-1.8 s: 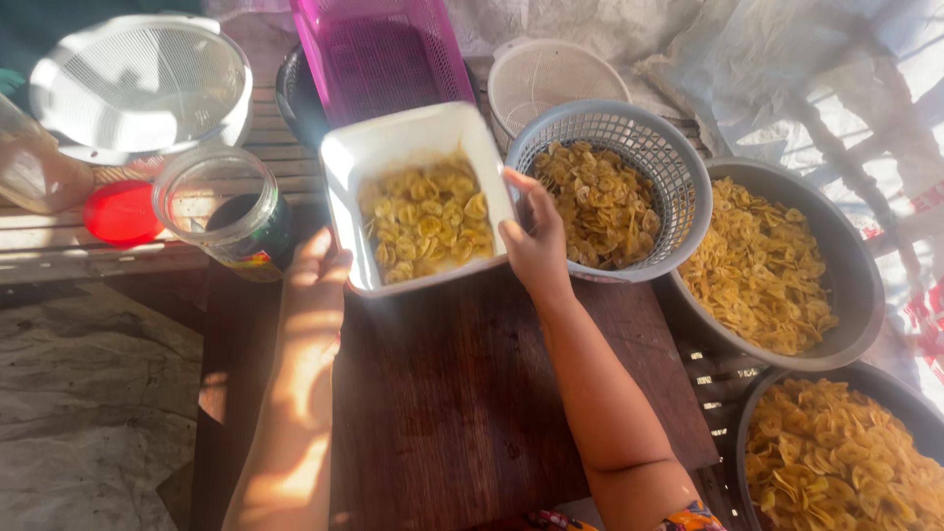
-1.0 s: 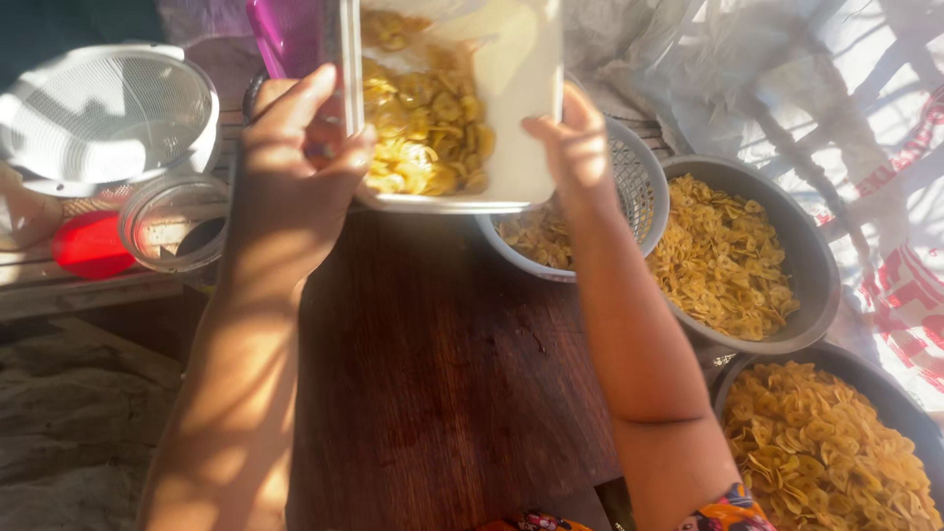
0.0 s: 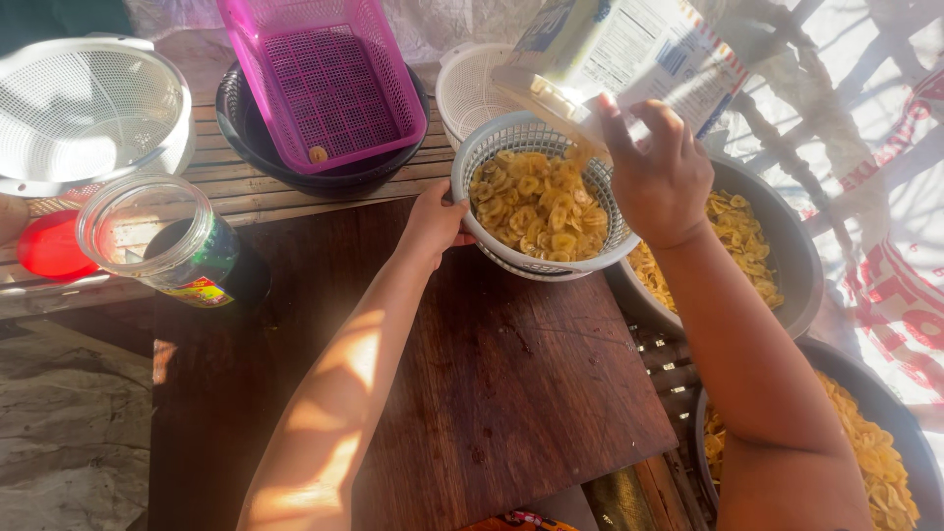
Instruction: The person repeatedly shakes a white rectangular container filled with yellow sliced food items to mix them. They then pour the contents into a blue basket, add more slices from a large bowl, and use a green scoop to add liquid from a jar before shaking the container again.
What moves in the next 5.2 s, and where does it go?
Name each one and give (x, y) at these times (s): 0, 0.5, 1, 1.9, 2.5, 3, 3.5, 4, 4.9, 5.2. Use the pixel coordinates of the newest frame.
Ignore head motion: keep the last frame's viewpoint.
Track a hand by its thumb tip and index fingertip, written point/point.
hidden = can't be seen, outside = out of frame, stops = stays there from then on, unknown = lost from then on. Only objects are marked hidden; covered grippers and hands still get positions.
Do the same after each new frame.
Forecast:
white rectangular plastic container: (619, 74) (631, 98) (637, 105) (631, 123) (646, 122) (630, 90) (348, 242) (380, 255) stops
batch of syrup-coated banana slices: (568, 184) (545, 204) stops
handful of yellow banana slices: hidden hidden hidden hidden hidden hidden hidden hidden (698, 283) (720, 278)
left hand: (465, 199)/(467, 189) (462, 198)/(467, 186) (466, 195)/(473, 181) (464, 204)/(472, 198) (467, 203)/(475, 198) (435, 152)/(424, 138) (268, 288)/(234, 263) (311, 285)/(303, 260) (315, 289)/(304, 266) (318, 296)/(305, 269)
right hand: (633, 130)/(600, 101) (639, 168)/(616, 149) (649, 166)/(629, 151) (650, 195)/(627, 188) (661, 194)/(639, 186) (682, 154)/(758, 77) (469, 201)/(468, 164) (698, 261)/(755, 261) (677, 274)/(713, 250) (703, 262)/(721, 257)

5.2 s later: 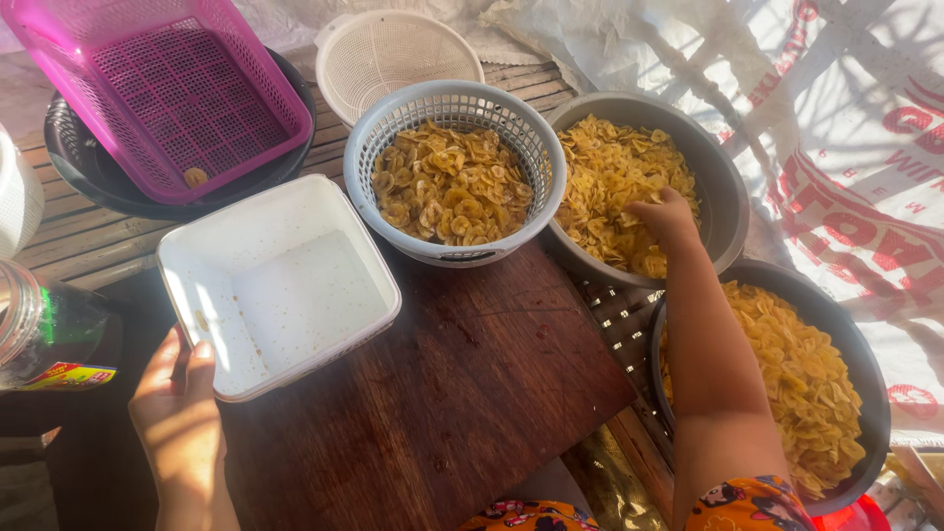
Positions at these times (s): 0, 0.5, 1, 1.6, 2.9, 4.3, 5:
handful of yellow banana slices: (649, 221) (641, 132) (294, 291) (301, 304) stops
handful of yellow banana slices: hidden hidden hidden hidden (616, 229) (603, 216) (646, 204)
right hand: (629, 209)/(646, 200) (629, 112)/(635, 97) (258, 296)/(254, 234) (603, 206)/(651, 183) (603, 247)/(631, 221) (581, 236)/(609, 199) (638, 187)/(639, 170)

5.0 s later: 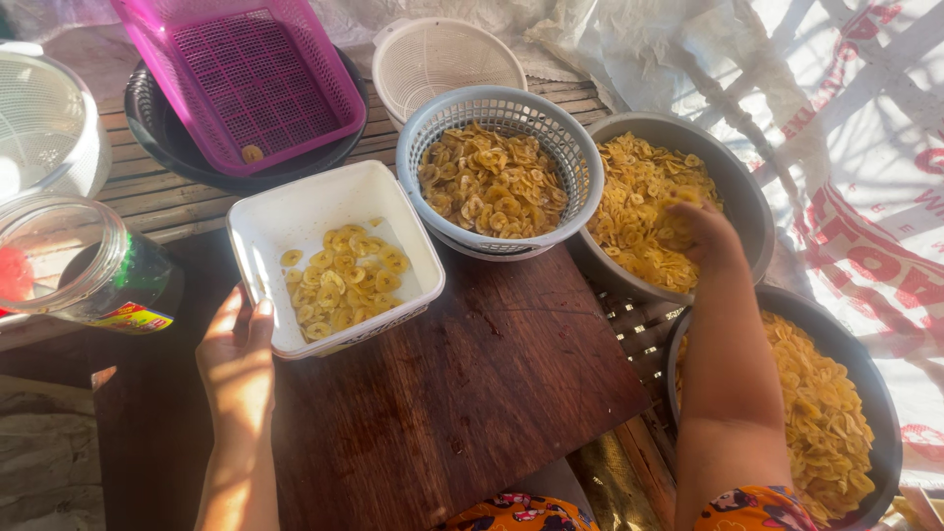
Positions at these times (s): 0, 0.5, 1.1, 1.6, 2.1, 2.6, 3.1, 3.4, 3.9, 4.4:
clear plastic jar of dark liquid: (86, 268) (86, 268) (86, 268) (86, 268) (86, 268) (86, 268) (103, 266) (136, 259) (176, 251) (173, 250)
green plastic scoop: hidden hidden hidden hidden hidden (90, 270) (90, 270) (153, 271) (162, 250) (184, 254)
handful of yellow banana slices: (676, 224) (445, 136) (344, 280) (344, 280) (344, 280) (344, 280) hidden hidden hidden hidden
handful of yellow banana slices: hidden hidden hidden (624, 241) (674, 243) (424, 174) (302, 301) hidden hidden hidden
left hand: (266, 306)/(253, 278) (265, 309)/(255, 281) (267, 312)/(256, 283) (269, 307)/(257, 281) (267, 307)/(255, 279) (129, 316)/(91, 297) outside/(4, 257) (48, 234)/(49, 241) (101, 224)/(103, 237) (93, 225)/(103, 237)
right hand: (671, 206)/(673, 190) (445, 129)/(430, 118) (591, 163)/(598, 149) (609, 261)/(630, 228) (668, 221)/(672, 221) (422, 149)/(415, 129) (97, 226)/(110, 197) (169, 268)/(162, 227) (187, 212)/(192, 203) (217, 218)/(203, 215)

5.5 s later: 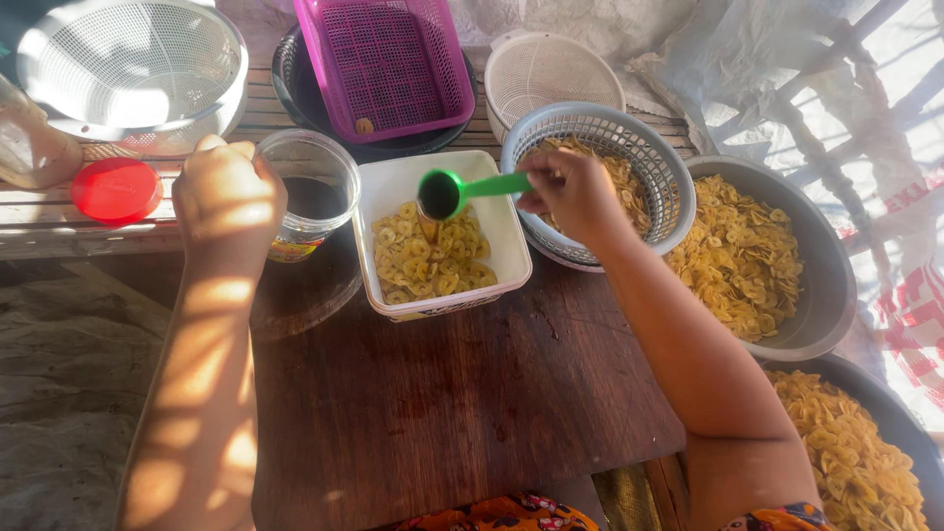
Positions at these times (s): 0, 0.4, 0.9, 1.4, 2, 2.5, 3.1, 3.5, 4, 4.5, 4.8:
clear plastic jar of dark liquid: (305, 193) (308, 191) (305, 195) (305, 193) (310, 192) (311, 191) (304, 192) (304, 193) (301, 187) (249, 190) (224, 193)
green plastic scoop: (466, 189) (460, 161) (311, 198) (334, 186) (445, 186) (432, 137) (326, 189) (380, 153) (442, 191) (228, 169) (228, 169)
left hand: (258, 154)/(257, 170) (266, 152)/(263, 172) (268, 157)/(266, 168) (267, 155)/(265, 169) (270, 155)/(268, 168) (268, 152)/(266, 168) (269, 155)/(267, 167) (269, 155)/(266, 167) (263, 149)/(262, 160) (193, 160)/(185, 185) (171, 149)/(142, 163)
right hand: (532, 175)/(519, 168) (532, 173)/(519, 157) (328, 188)/(316, 182) (396, 168)/(390, 165) (520, 169)/(510, 163) (515, 134)/(507, 122) (366, 164)/(359, 156) (477, 130)/(470, 125) (491, 207)/(479, 187) (330, 163)/(317, 127) (478, 206)/(493, 191)

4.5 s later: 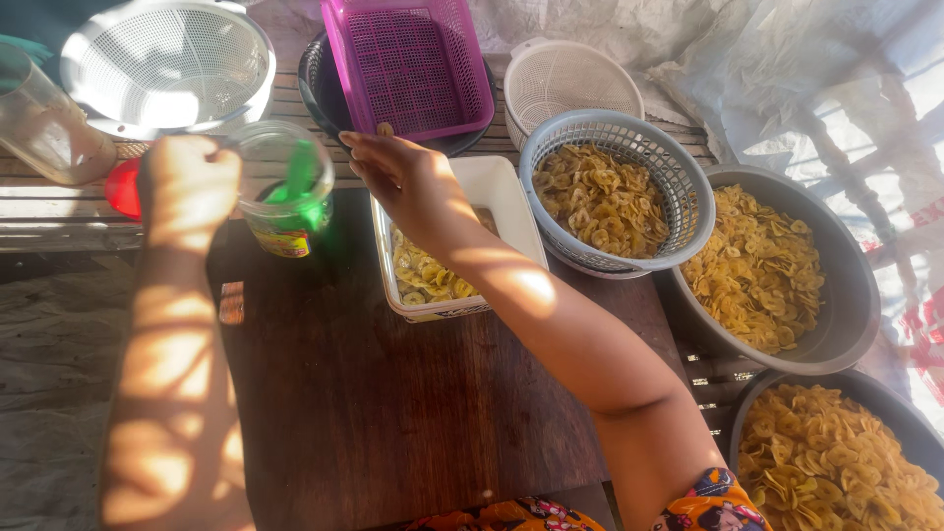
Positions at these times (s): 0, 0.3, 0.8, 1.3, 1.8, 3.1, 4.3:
white rectangular plastic container: (459, 239) (453, 238) (441, 214) (421, 211) (423, 200) (431, 222) (419, 187)
clear plastic jar of dark liquid: (280, 189) (260, 184) stops
left hand: (225, 159)/(216, 183) (206, 147)/(178, 160) (364, 234)/(344, 207) (348, 216)/(327, 198) (353, 218)/(341, 205) (359, 229)/(361, 217) (345, 220)/(337, 217)
right hand: (359, 164)/(349, 129) (500, 211)/(515, 197) (514, 231)/(533, 183) (509, 233)/(513, 178) (511, 217)/(520, 163) (511, 223)/(511, 168) (510, 229)/(516, 176)

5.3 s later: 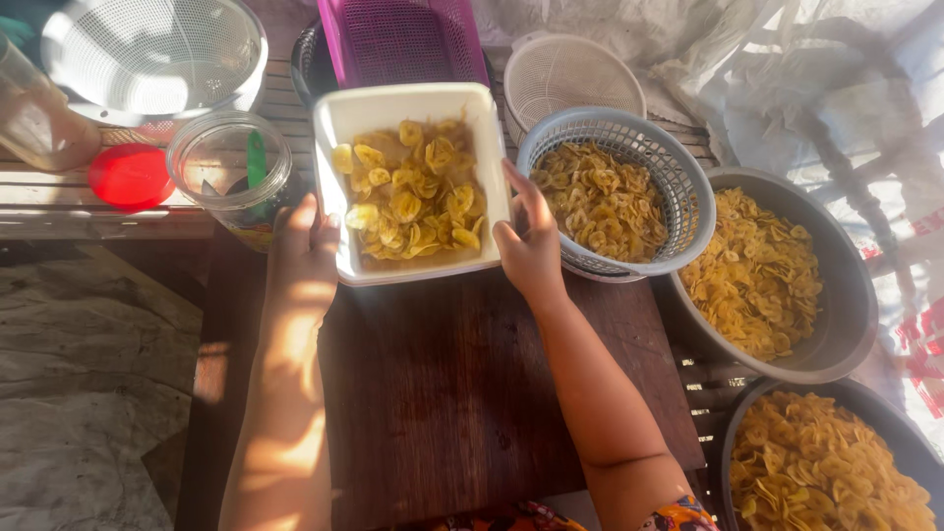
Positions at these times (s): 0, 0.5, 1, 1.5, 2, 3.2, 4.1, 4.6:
white rectangular plastic container: (413, 183) (418, 179) (417, 179) (417, 180) (423, 186) (422, 178) (418, 210) (415, 213)
left hand: (331, 223)/(318, 203) (337, 219)/(325, 200) (333, 218)/(317, 202) (336, 214)/(336, 206) (343, 221)/(333, 198) (335, 218)/(330, 208) (341, 230)/(340, 212) (338, 229)/(337, 214)

